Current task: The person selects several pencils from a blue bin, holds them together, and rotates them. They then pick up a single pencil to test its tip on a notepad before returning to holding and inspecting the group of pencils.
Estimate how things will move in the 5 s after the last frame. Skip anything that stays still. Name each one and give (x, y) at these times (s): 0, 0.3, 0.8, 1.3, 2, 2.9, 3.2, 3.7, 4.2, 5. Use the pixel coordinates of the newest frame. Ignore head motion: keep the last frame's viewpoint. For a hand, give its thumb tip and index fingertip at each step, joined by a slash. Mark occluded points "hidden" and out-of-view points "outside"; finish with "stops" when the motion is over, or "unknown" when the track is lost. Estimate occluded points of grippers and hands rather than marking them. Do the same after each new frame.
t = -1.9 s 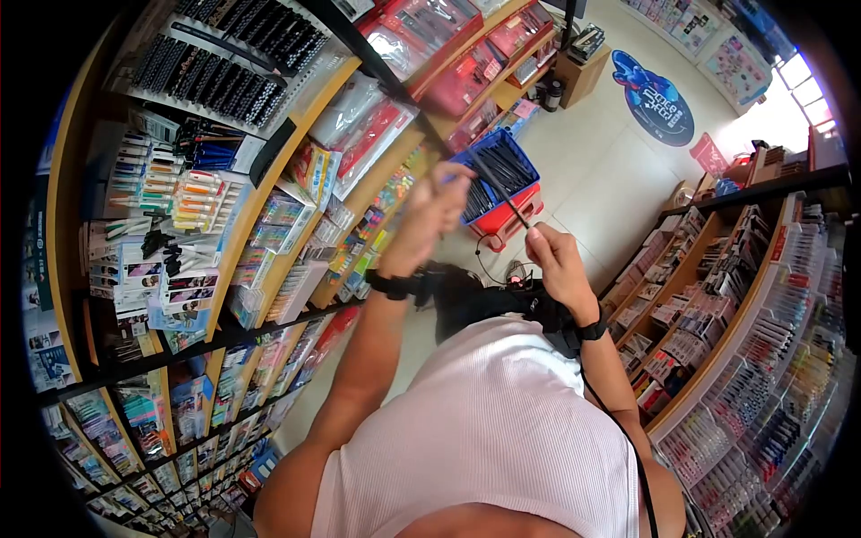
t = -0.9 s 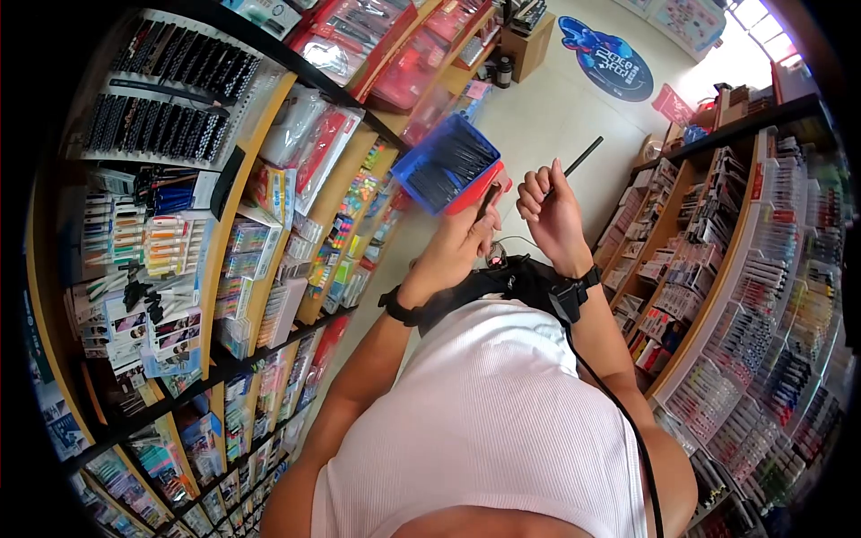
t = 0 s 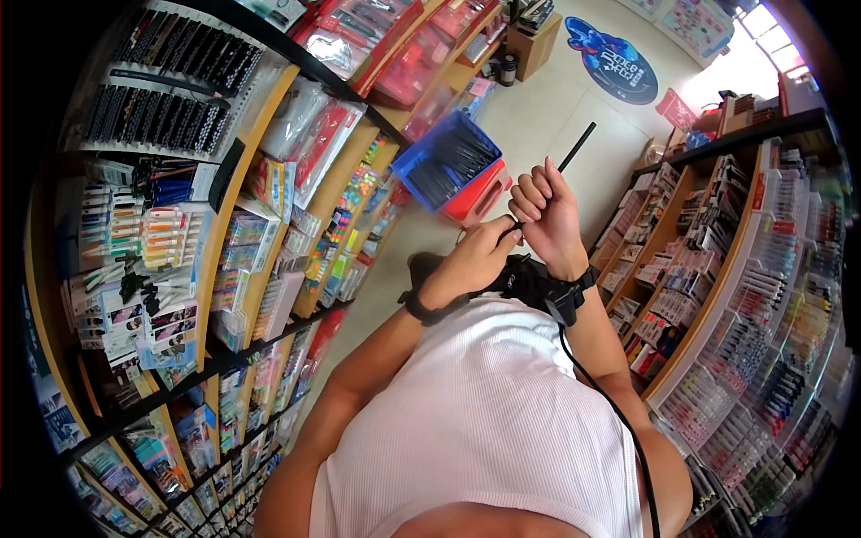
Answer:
black pencil: (521, 223) (525, 222) (504, 229) (527, 196) (536, 221) (535, 216) (531, 226) (540, 233) (472, 239) (536, 243)
black pencil: (562, 165) (574, 174) (640, 175) (583, 175) (594, 184) (579, 170) (584, 181) (603, 188) (671, 179) (604, 203)
left hand: (514, 230)/(512, 230) (518, 230)/(511, 235) (488, 246)/(488, 252) (511, 209)/(515, 211) (524, 234)/(522, 231) (524, 224)/(524, 234) (528, 230)/(524, 237) (525, 242)/(519, 246) (463, 255)/(454, 268) (530, 248)/(528, 244)
right hand: (551, 155)/(549, 191) (554, 159)/(562, 195) (625, 158)/(621, 186) (575, 155)/(543, 160) (574, 161)/(578, 199) (571, 155)/(563, 192) (564, 165)/(571, 202) (580, 172)/(587, 207) (670, 187)/(663, 212) (596, 177)/(586, 216)

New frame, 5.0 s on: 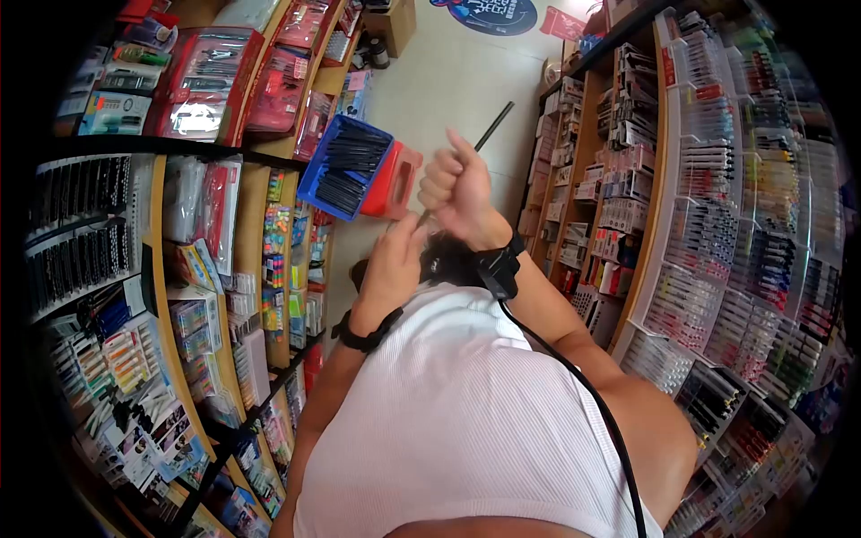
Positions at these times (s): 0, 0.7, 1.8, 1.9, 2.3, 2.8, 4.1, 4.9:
black pencil: (424, 219) (423, 243) (426, 216) (421, 231) (396, 199) (437, 204) (374, 179) (378, 191)
black pencil: (478, 147) (570, 125) (470, 136) (469, 137) (466, 141) (497, 139) (379, 203) (357, 217)
left hand: (421, 226)/(420, 223) (409, 263)/(402, 272) (414, 237)/(410, 246) (401, 256)/(397, 265) (382, 237)/(385, 247) (419, 226)/(414, 239) (379, 208)/(380, 198) (382, 218)/(377, 220)
right hand: (458, 124)/(464, 169) (549, 102)/(545, 132) (460, 119)/(480, 152) (531, 98)/(538, 128) (463, 111)/(421, 130) (477, 114)/(481, 149) (376, 188)/(389, 218) (369, 211)/(395, 223)

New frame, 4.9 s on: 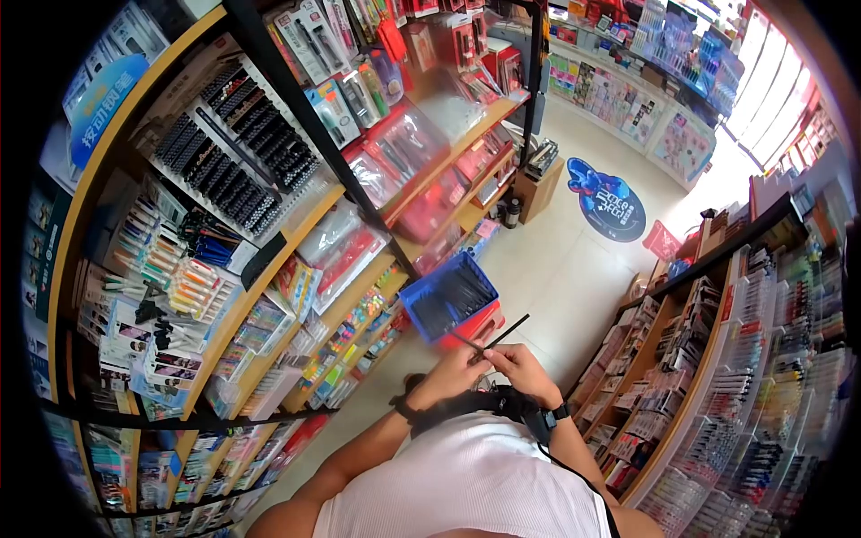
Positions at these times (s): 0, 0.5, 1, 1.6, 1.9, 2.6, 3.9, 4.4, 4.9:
black pencil: (499, 338) (490, 342) (505, 342) (444, 316) (440, 317) (486, 345) (484, 343) (484, 347) (452, 322)
black pencil: (475, 347) (512, 314) (479, 333) (477, 340) (475, 343) (504, 335) (470, 348) (520, 317) (478, 346)
left hand: (492, 357)/(486, 357) (490, 356)/(479, 360) (490, 350)/(483, 360) (453, 332)/(450, 341) (445, 332)/(444, 341) (475, 354)/(473, 359) (469, 347)/(467, 352) (468, 356)/(463, 362) (459, 334)/(454, 345)
right hand: (487, 348)/(496, 365) (520, 322)/(514, 341) (498, 345)/(493, 352) (492, 347)/(493, 360) (490, 351)/(493, 366) (510, 336)/(507, 350) (484, 354)/(487, 367) (522, 328)/(516, 344) (488, 351)/(491, 364)

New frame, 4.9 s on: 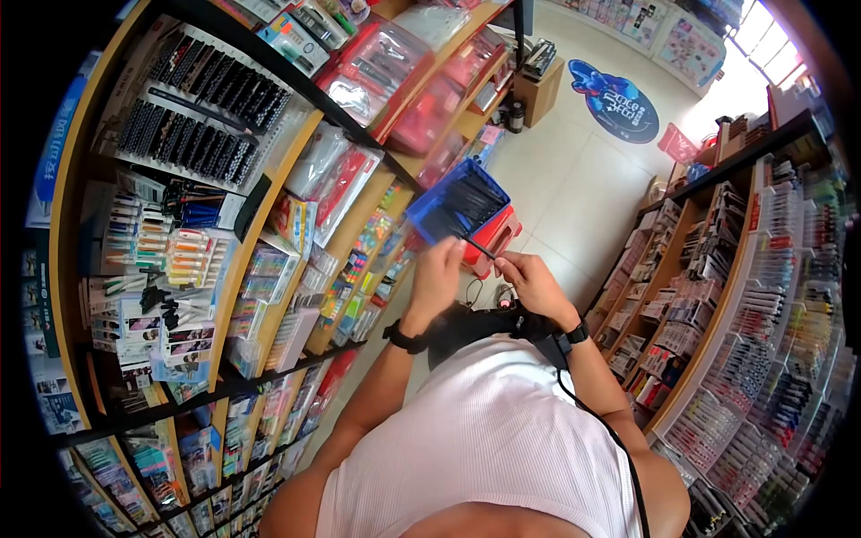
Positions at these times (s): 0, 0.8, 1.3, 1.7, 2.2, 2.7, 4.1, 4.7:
black pencil: (455, 229) (498, 254) (463, 235) (441, 226) (489, 250) (502, 243) (489, 240) (509, 263)
black pencil: (487, 253) (529, 216) (486, 257) (484, 256) (515, 230) (488, 253) (486, 252) (484, 261)
left hand: (464, 241)/(460, 254) (482, 265)/(478, 272) (470, 246)/(462, 261) (449, 238)/(444, 252) (478, 259)/(474, 265) (489, 254)/(485, 263) (469, 249)/(476, 256) (477, 259)/(480, 267)
right hand: (499, 257)/(504, 273) (535, 231)/(530, 249) (498, 262)/(502, 273) (501, 262)/(505, 276) (523, 237)/(522, 256) (501, 257)/(502, 270) (499, 259)/(495, 269) (489, 272)/(487, 272)

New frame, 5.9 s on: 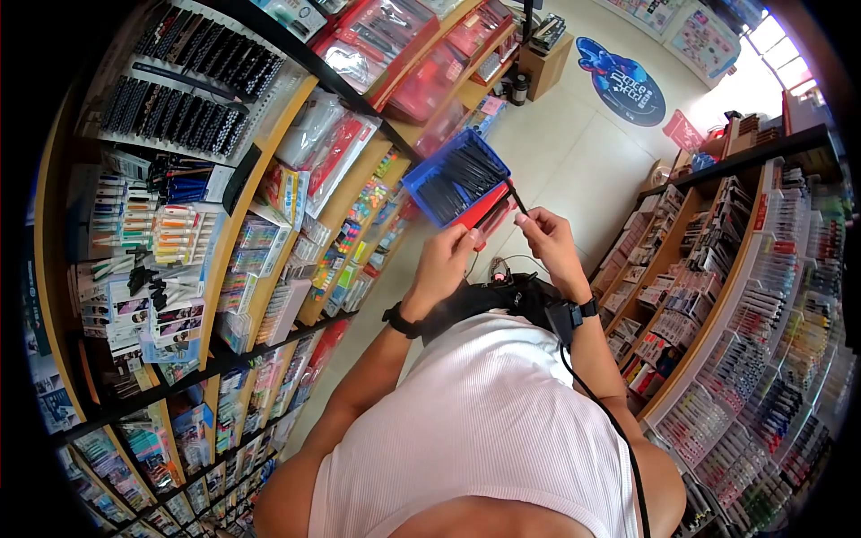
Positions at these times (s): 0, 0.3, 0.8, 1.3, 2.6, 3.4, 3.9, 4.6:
black pencil: (484, 218) (486, 217) (505, 222) (444, 202) (481, 222) (487, 234) stops
black pencil: (521, 206) (522, 199) (491, 232) (490, 238) (501, 228) (498, 233) stops
left hand: (476, 230)/(470, 243) (480, 230)/(469, 244) (494, 233)/(485, 247) (451, 210)/(445, 225) (482, 236)/(485, 227) (487, 242)/(486, 227) stops
right hand: (516, 214)/(516, 226) (522, 209)/(517, 225) (492, 254)/(493, 250) (490, 265)/(494, 261) (500, 239)/(496, 225) stops

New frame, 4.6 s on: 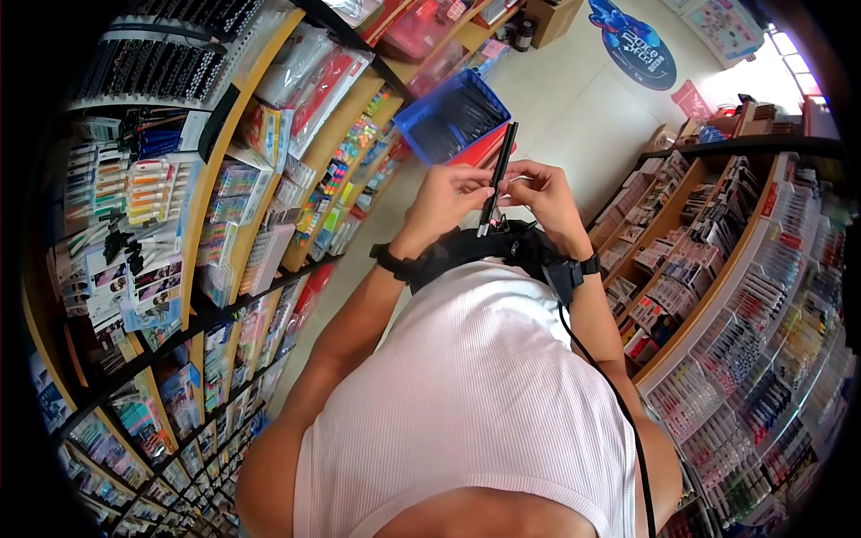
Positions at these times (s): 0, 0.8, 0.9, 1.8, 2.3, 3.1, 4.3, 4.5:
black pencil: (494, 179) (495, 182) (494, 183) (488, 190) (485, 191) (429, 158) (290, 154) (285, 133)
black pencil: (499, 180) (500, 184) (499, 184) (493, 191) (490, 192) (434, 155) (289, 150) (284, 130)
left hand: (491, 189)/(494, 175) (495, 191)/(497, 177) (495, 191)/(497, 178) (494, 198)/(492, 186) (491, 200)/(488, 187) (432, 151)/(429, 144) (287, 152)/(286, 149) (280, 134)/(279, 129)
right hand: (505, 180)/(497, 170) (508, 182)/(499, 170) (507, 183)/(498, 171) (502, 190)/(494, 178) (499, 192)/(490, 180) (482, 179)/(474, 179) (339, 138)/(341, 145) (339, 118)/(338, 124)

